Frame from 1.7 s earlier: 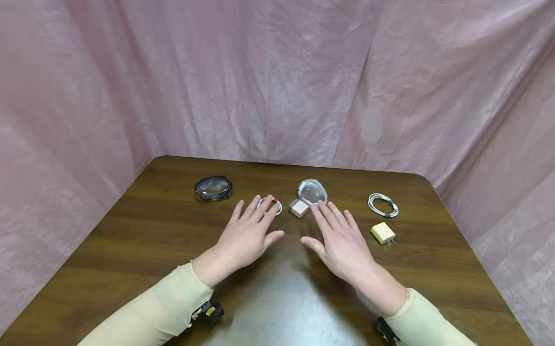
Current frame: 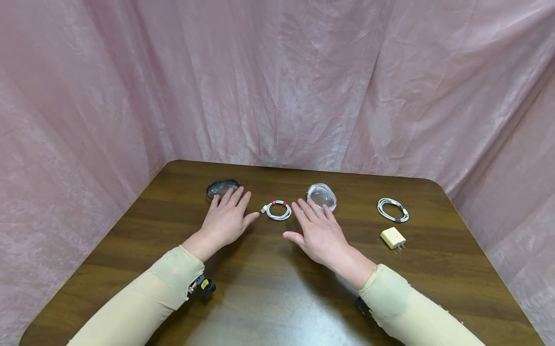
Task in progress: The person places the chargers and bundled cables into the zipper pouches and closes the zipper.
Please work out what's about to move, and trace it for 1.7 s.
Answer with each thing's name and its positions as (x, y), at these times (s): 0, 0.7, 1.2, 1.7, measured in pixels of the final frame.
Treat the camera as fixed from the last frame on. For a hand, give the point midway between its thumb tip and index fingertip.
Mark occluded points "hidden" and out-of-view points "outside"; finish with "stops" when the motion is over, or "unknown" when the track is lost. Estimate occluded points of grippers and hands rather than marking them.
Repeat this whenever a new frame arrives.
left hand: (251, 202) (241, 194) (236, 192) (234, 196)

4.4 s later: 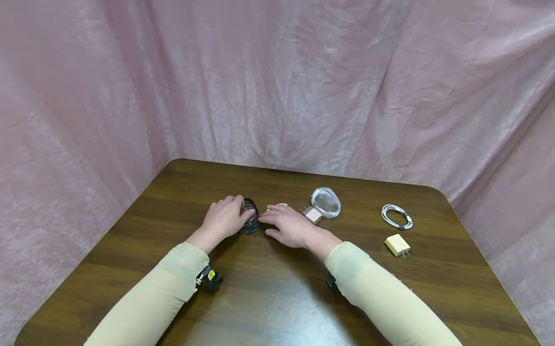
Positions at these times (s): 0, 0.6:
black-rimmed clear zipper pouch: (247, 216) (263, 220)
left hand: (246, 208) (260, 214)
right hand: (260, 225) (276, 233)

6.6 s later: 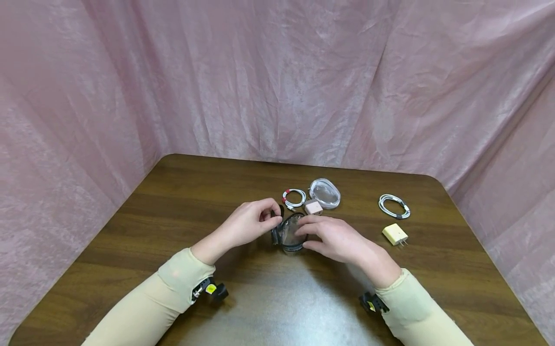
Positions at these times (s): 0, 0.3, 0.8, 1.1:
right hand: (298, 239) (296, 230) (301, 203) (293, 197)

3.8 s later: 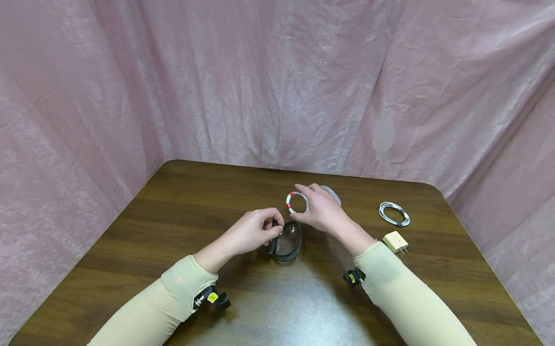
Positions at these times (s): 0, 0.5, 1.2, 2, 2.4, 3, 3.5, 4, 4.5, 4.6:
black-rimmed clear zipper pouch: (285, 241) (286, 244) (287, 245) (294, 239) stops
coiled white cable with red tie: (297, 203) (298, 212) (295, 223) (298, 231) (298, 236) (296, 243) (298, 242) (300, 241) (296, 238) (296, 238)
right hand: (291, 200) (287, 212) (286, 220) (288, 231) (293, 232) (293, 242) (296, 240) (297, 242) (303, 224) (307, 220)

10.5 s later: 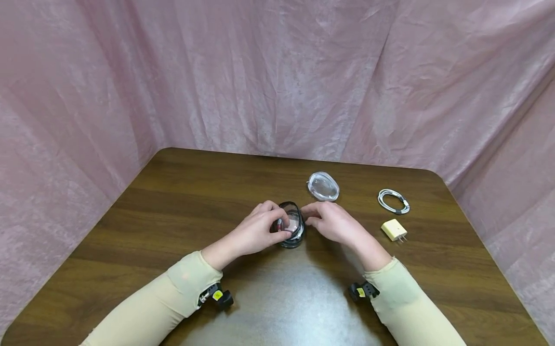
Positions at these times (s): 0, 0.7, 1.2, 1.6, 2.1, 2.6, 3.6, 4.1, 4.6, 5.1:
black-rimmed clear zipper pouch: (291, 225) (293, 226) (295, 228) (296, 229) (296, 231) (297, 232) (298, 233) (299, 233) (300, 225) (298, 220)
left hand: (286, 231) (285, 235) (287, 231) (288, 232) (290, 233) (290, 233) (291, 233) (291, 232) (285, 222) (288, 218)

